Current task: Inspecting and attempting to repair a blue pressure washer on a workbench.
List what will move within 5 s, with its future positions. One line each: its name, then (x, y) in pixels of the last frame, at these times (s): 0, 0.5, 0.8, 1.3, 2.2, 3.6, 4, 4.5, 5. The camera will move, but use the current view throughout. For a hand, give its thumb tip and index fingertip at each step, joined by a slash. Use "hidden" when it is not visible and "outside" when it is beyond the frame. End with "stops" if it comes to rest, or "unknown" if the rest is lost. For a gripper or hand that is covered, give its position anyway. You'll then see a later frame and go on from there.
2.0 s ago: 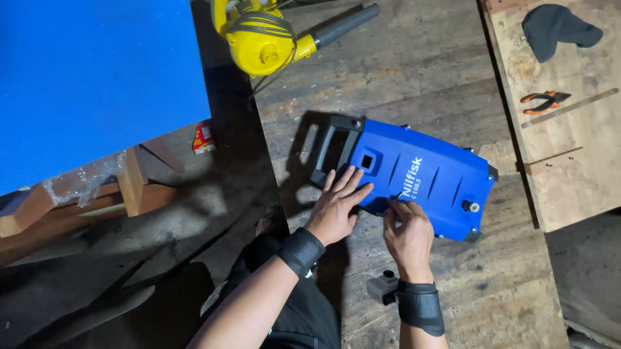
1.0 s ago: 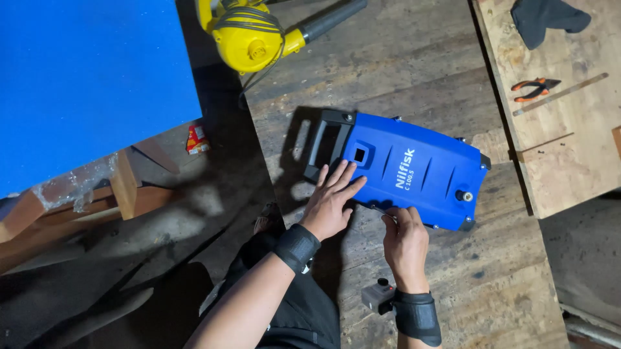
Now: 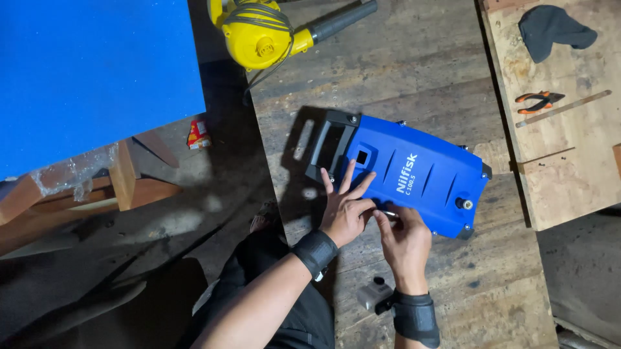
blue Nilfisk pressure washer: (402, 174) (403, 175) (402, 174) (405, 176) (410, 185) (422, 184) (419, 186) stops
small silver hex key: (386, 213) (380, 210) (380, 210) (381, 211) (406, 270) (418, 259) (413, 261) (406, 249) (403, 244)
left hand: (370, 211)/(369, 214) (374, 212)/(374, 213) (369, 209)/(372, 212) (381, 213)/(373, 213) (384, 240)/(401, 213) (397, 245)/(430, 241) (397, 242)/(426, 243) (396, 240)/(421, 245) (398, 245)/(401, 244)
right hand: (376, 212)/(388, 206) (383, 212)/(383, 206) (381, 212)/(385, 206) (393, 211)/(381, 209) (408, 274)/(405, 269) (422, 265)/(425, 266) (416, 262)/(418, 263) (405, 251)/(407, 255) (415, 254)/(402, 243)

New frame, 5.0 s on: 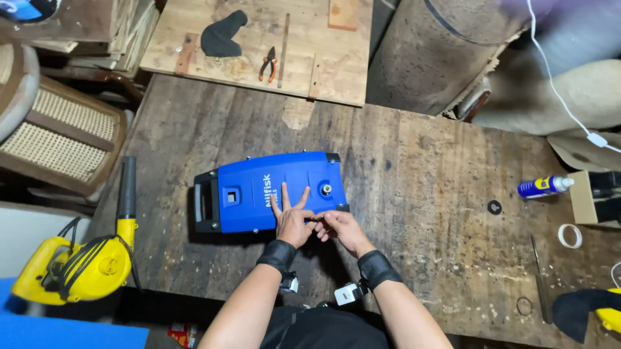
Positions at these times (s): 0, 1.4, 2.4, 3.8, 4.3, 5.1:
small silver hex key: (316, 219) (329, 223) (324, 226) (306, 216) (302, 239) (321, 216)
left hand: (315, 224)/(315, 221) (314, 226)/(318, 197) (313, 226)/(321, 195) (307, 197)/(295, 181) stops
right hand: (326, 214)/(316, 219) (328, 227)/(325, 230) (328, 231)/(329, 233) (304, 216)/(303, 208) (300, 242)/(302, 241) (334, 207)/(332, 203)

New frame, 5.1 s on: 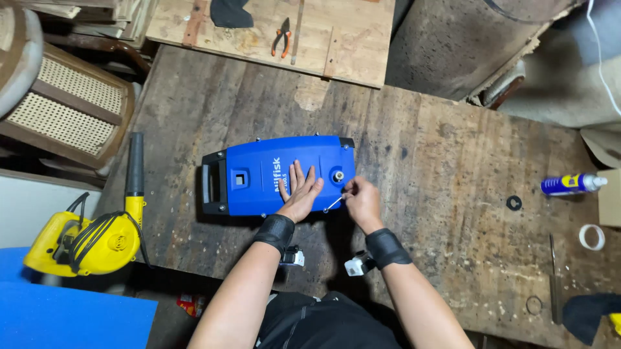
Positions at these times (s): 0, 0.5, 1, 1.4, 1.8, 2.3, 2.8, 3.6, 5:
small silver hex key: (335, 203) (317, 199) (317, 223) (329, 217) (337, 205) (316, 196) (315, 202) (329, 218) (317, 203)
right hand: (349, 193)/(348, 189) (309, 198)/(312, 184) (313, 232)/(312, 208) (335, 233)/(331, 215) (349, 201)/(349, 201) (310, 201)/(310, 187) (310, 206)/(309, 191) (339, 237)/(325, 223) (310, 208)/(310, 190)

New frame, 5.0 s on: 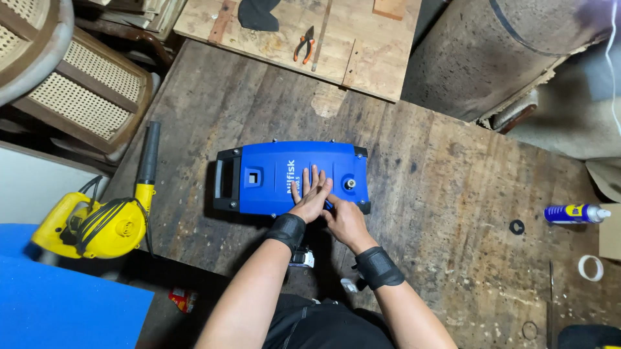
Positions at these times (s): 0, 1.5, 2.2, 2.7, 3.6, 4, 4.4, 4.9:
blue Nilfisk pressure washer: (293, 178) (292, 178) (292, 179) (291, 179) (289, 174) (290, 174) (285, 175) (305, 181)
small silver hex key: (329, 208) (339, 201) (331, 205) (336, 207) (366, 195) (366, 193) (362, 203) (349, 238)
left hand: (332, 183)/(321, 171) (336, 186)/(320, 169) (335, 187)/(320, 170) (337, 190)/(320, 170) (338, 209)/(326, 169) (339, 211)/(326, 167) (333, 215)/(324, 170) (311, 236)/(335, 194)
right hand: (322, 213)/(323, 195) (339, 192)/(341, 187) (326, 204)/(327, 202) (339, 202)/(341, 202) (378, 191)/(374, 191) (378, 191)/(375, 190) (370, 203)/(368, 202) (358, 236)/(356, 235)

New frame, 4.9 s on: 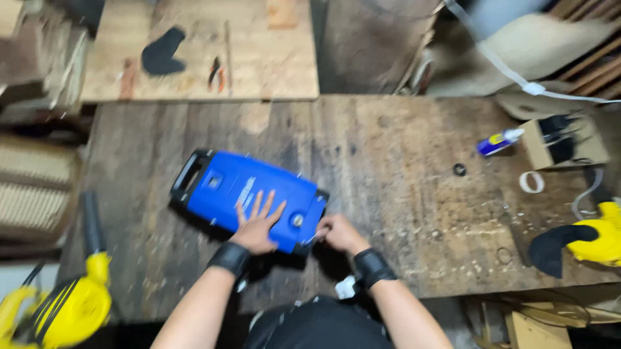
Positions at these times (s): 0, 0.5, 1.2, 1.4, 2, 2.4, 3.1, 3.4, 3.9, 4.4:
small silver hex key: (312, 238) (308, 244) (307, 243) (307, 242) (301, 241) (299, 243) (301, 243) (302, 244) (302, 244) (300, 238)
left hand: (275, 250)/(283, 203) (294, 249)/(282, 196) stops
right hand: (320, 233)/(318, 234) (317, 242)/(319, 246) (316, 238)/(317, 236) (311, 236)/(310, 234) (303, 235)/(309, 228) (298, 239)/(303, 235) (311, 239)/(306, 240) (313, 240)/(308, 240) (310, 243)/(306, 242) (303, 235)/(300, 238)

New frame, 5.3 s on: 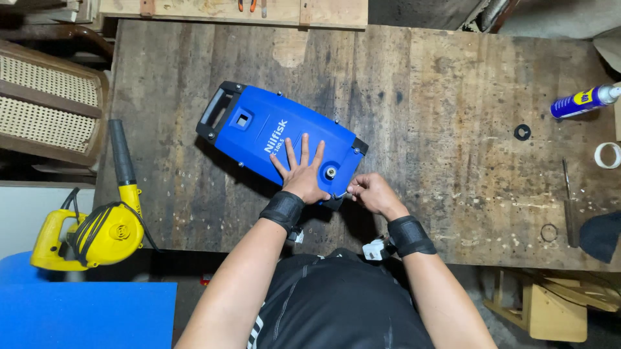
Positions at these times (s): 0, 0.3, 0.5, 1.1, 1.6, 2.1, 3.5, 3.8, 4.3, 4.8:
right hand: (348, 187)/(351, 194) (349, 188)/(352, 195) (349, 189)/(353, 197) (349, 187)/(353, 194) (339, 180)/(340, 183) (349, 194)/(354, 201) (346, 199)/(355, 206) (350, 201)/(357, 204) (357, 202)/(354, 198) (349, 200)/(342, 195)

